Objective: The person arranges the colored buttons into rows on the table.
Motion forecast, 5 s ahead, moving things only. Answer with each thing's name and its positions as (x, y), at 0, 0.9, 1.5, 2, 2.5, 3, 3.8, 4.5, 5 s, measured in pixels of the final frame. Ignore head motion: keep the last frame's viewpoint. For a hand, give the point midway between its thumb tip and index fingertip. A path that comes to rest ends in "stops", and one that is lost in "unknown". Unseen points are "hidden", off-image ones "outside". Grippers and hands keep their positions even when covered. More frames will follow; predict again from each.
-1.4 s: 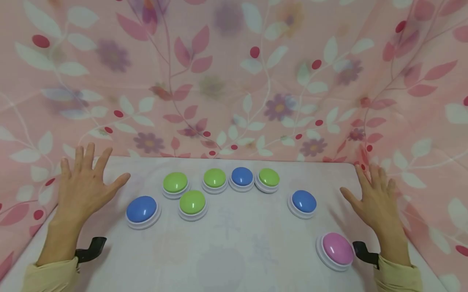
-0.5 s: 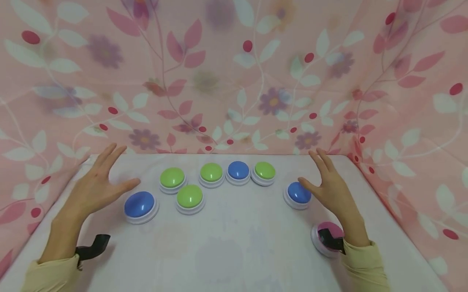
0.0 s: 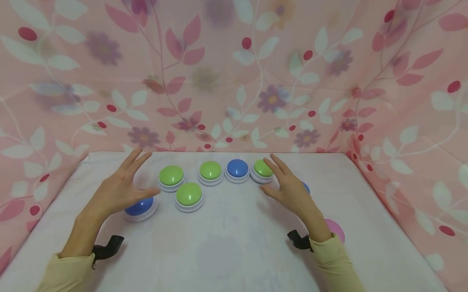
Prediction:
green button with white base: (189, 196) (189, 196) (189, 196) (189, 197) (190, 197) (193, 199) (188, 209) stops
left hand: (151, 172) (181, 190) (187, 198) (186, 199) (188, 198) (191, 199) (187, 210) (187, 210) (182, 203)
right hand: (262, 175) (213, 188) (197, 194) (193, 195) (193, 194) (197, 196) (194, 206) (192, 207) (192, 198)

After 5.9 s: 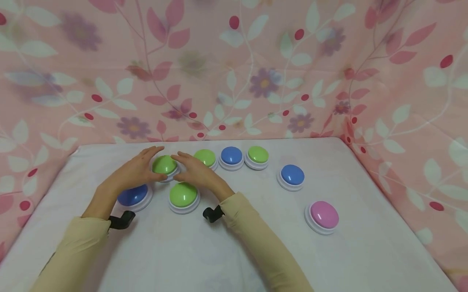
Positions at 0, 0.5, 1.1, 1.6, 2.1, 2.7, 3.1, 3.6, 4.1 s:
green button with white base: (165, 167) (165, 167) (165, 168) (165, 167) (166, 164) (173, 161) (179, 165) (192, 168) (205, 175)
left hand: (163, 163) (164, 168) (164, 168) (162, 166) (161, 163) (168, 162) (173, 168) (186, 173) (197, 181)
right hand: (170, 167) (169, 170) (168, 170) (168, 169) (168, 163) (176, 160) (183, 165) (197, 168) (210, 175)

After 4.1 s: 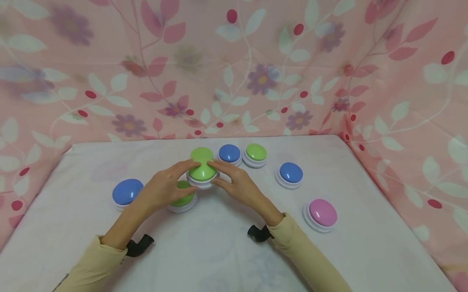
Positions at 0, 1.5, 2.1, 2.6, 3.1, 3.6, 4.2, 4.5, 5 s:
green button with white base: (203, 174) (214, 192) stops
left hand: (195, 180) (210, 195) (210, 197) (211, 197) (211, 197) (209, 185) (202, 160) (200, 157) (199, 160)
right hand: (208, 174) (219, 193) (221, 196) (221, 197) (221, 197) (220, 181) (212, 159) (206, 160) (204, 163)

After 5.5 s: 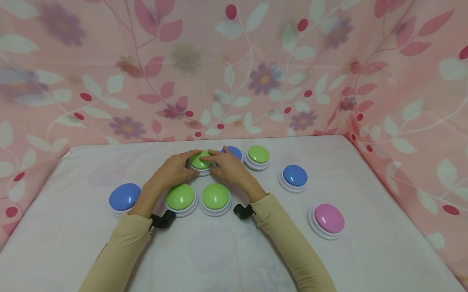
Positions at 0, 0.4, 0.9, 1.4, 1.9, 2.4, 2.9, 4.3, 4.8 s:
green button with white base: (202, 161) (202, 162) (201, 162) (201, 162) (201, 156) (201, 153) (206, 152) (238, 168) (248, 180)
left hand: (198, 163) (198, 163) (198, 163) (198, 162) (196, 158) (198, 155) (203, 156) (233, 177) (243, 188)
right hand: (203, 166) (203, 166) (201, 166) (201, 165) (200, 160) (202, 156) (206, 156) (239, 173) (249, 185)

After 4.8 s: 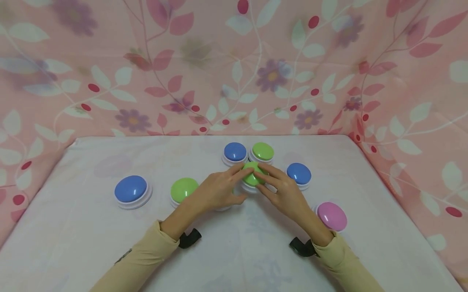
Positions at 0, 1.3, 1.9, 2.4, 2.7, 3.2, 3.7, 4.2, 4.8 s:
green button with white base: (253, 176) (253, 192) stops
left hand: (248, 185) (249, 198) (245, 192) (243, 169) (240, 154) (237, 145) (235, 153) stops

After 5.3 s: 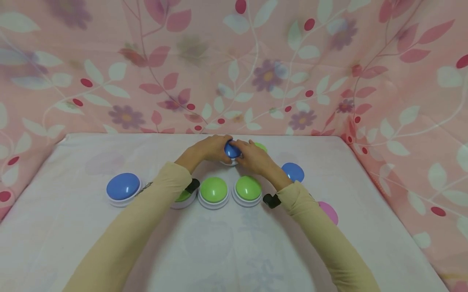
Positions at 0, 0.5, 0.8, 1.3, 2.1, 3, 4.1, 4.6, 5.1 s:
blue button with white base: (232, 152) (237, 147) (242, 148) (253, 157) (278, 182) (285, 191) stops
left hand: (230, 150) (235, 146) (240, 147) (253, 157) (277, 181) (286, 191) (284, 191) (281, 190) (264, 184)
right hand: (232, 151) (236, 147) (242, 148) (255, 158) (280, 184) (287, 192) (287, 195) (288, 193) (269, 180)

